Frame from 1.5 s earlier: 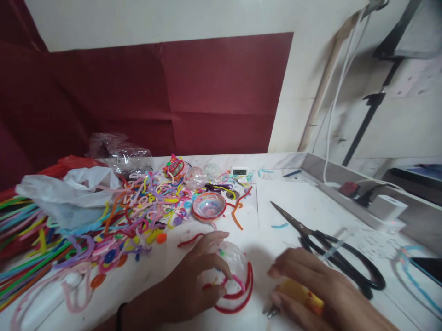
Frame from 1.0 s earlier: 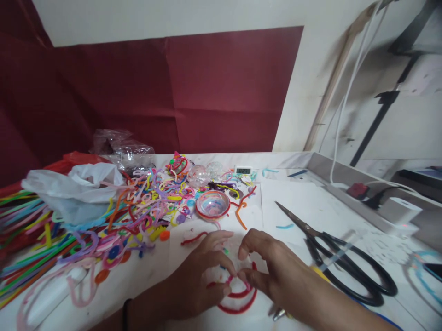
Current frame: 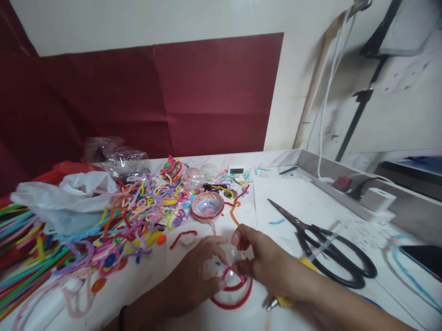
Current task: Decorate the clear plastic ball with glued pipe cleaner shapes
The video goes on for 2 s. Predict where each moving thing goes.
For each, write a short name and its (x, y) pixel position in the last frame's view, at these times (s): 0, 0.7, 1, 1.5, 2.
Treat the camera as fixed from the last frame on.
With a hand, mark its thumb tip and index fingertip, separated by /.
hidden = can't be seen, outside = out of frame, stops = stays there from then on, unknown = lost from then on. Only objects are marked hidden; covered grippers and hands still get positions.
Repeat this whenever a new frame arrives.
left hand: (227, 282)/(228, 267) (226, 275)/(223, 282) (225, 277)/(226, 283) (223, 278)/(224, 286) (221, 277)/(222, 287)
right hand: (242, 270)/(235, 251) (237, 270)/(238, 247) (238, 270)/(238, 246) (237, 270)/(237, 245) (234, 267)/(236, 242)

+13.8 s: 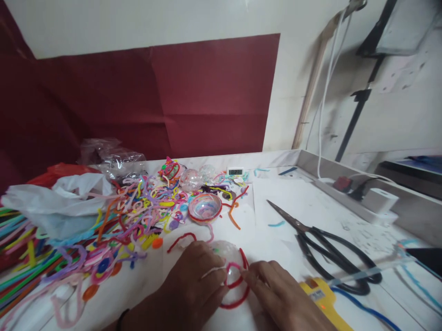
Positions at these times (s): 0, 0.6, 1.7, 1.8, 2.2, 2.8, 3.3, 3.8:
left hand: (219, 277)/(230, 288) (217, 277)/(226, 278) (216, 278)/(231, 275) (215, 277)/(232, 275) (216, 279)/(232, 274) (218, 280)/(234, 276) (219, 281)/(233, 268) (217, 281)/(229, 269)

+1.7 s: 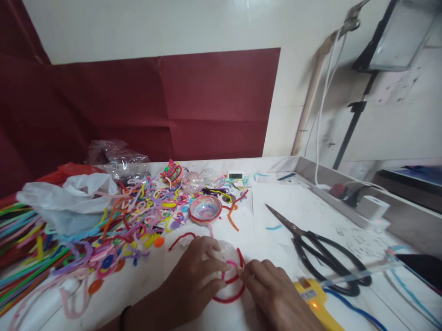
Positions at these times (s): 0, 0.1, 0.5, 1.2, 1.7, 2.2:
right hand: (247, 303)/(233, 281) (246, 302)/(232, 283) (241, 295)/(231, 284) (248, 298)/(235, 288) (254, 294)/(234, 283) (256, 292)/(236, 282)

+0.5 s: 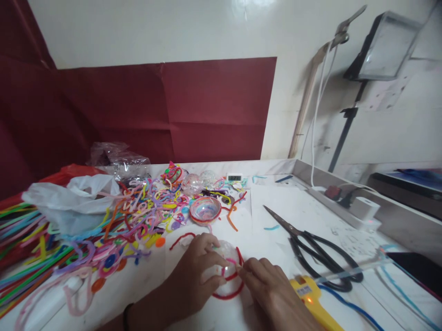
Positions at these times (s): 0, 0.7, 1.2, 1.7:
right hand: (240, 292)/(231, 282) (247, 294)/(234, 285) (252, 290)/(233, 281) (254, 289)/(236, 280)

